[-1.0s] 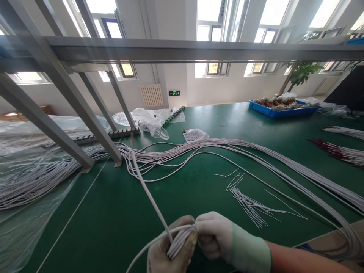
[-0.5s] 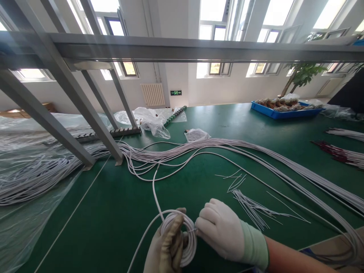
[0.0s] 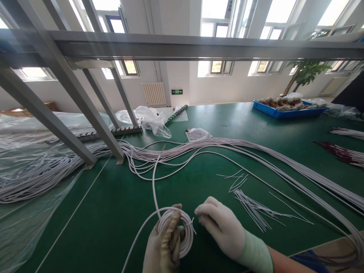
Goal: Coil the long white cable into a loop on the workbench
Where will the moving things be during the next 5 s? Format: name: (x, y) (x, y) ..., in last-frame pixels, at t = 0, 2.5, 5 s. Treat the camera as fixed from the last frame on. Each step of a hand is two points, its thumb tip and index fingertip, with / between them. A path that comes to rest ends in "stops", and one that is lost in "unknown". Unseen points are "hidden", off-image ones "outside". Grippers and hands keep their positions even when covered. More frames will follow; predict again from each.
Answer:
coiled white cable: (177, 233) (192, 222) hidden
left hand: (186, 208)/(182, 198) (180, 219)/(185, 215) unknown
right hand: (199, 214)/(196, 220) (197, 228)/(193, 227) (219, 186)/(214, 186)

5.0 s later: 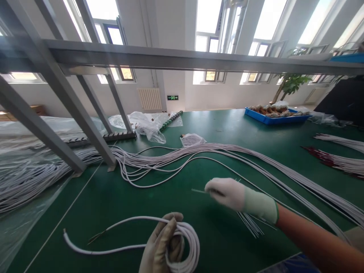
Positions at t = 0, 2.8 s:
right hand: (212, 193)/(207, 193) (180, 230)/(176, 238)

